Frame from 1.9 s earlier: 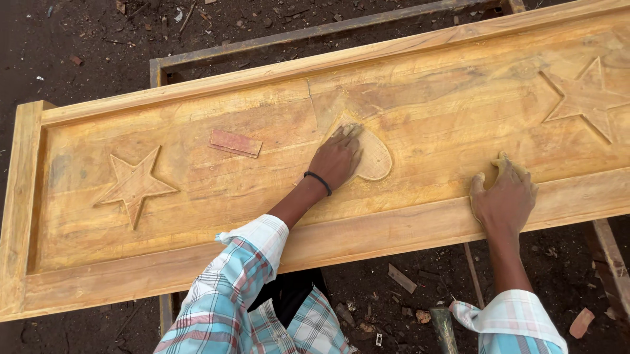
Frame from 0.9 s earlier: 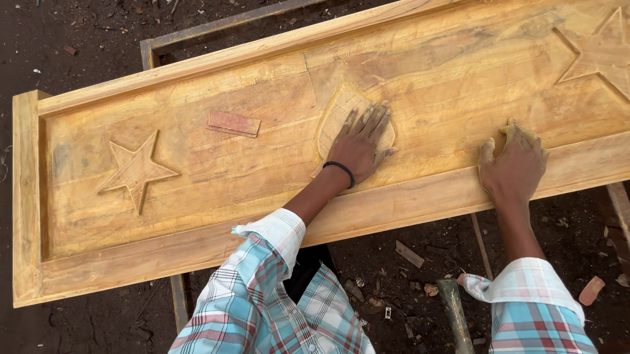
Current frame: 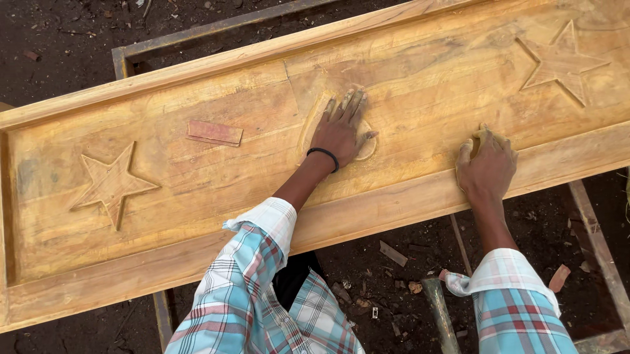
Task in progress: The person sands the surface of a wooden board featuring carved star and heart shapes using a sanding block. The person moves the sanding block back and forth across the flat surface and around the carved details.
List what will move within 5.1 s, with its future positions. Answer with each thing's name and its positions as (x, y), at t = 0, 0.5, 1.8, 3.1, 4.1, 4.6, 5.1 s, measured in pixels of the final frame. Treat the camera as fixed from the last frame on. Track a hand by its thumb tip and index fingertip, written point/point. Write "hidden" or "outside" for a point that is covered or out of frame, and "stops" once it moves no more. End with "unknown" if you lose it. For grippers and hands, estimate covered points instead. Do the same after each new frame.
small worn sandpaper piece: (349, 103) (317, 79) (365, 87) (306, 105) (307, 93) (350, 100) (309, 85)
left hand: (374, 129)/(362, 93) (344, 96)/(326, 68) (396, 107)/(375, 74) (342, 121)/(320, 89) (340, 108)/(318, 80) (383, 120)/(360, 88) (341, 98)/(318, 74)
right hand: (467, 143)/(482, 128) (463, 140)/(481, 127) (459, 138)/(478, 125) (458, 140)/(478, 129) (454, 140)/(475, 130) stops

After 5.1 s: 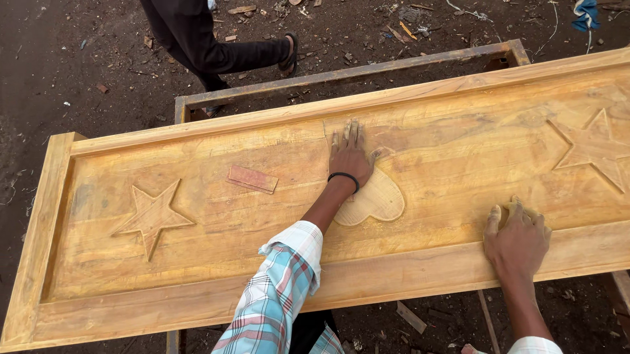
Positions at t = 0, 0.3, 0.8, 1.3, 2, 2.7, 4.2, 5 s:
small worn sandpaper piece: (350, 135) (399, 146) (357, 134) (383, 181) (393, 180) (387, 180) hidden (369, 164)
left hand: (381, 150)/(361, 124) (432, 172)/(412, 138) (385, 152)/(369, 123) (406, 209)/(397, 170) (417, 210)/(407, 169) (414, 205)/(398, 165) (380, 145)/(375, 148) (395, 183)/(385, 156)
right hand: (495, 209)/(516, 200) (500, 207)/(519, 198) (500, 208)/(522, 203) (504, 206)/(522, 203) (505, 206)/(522, 203) (510, 211)/(526, 208) (511, 210)/(530, 202) (505, 208)/(519, 210)

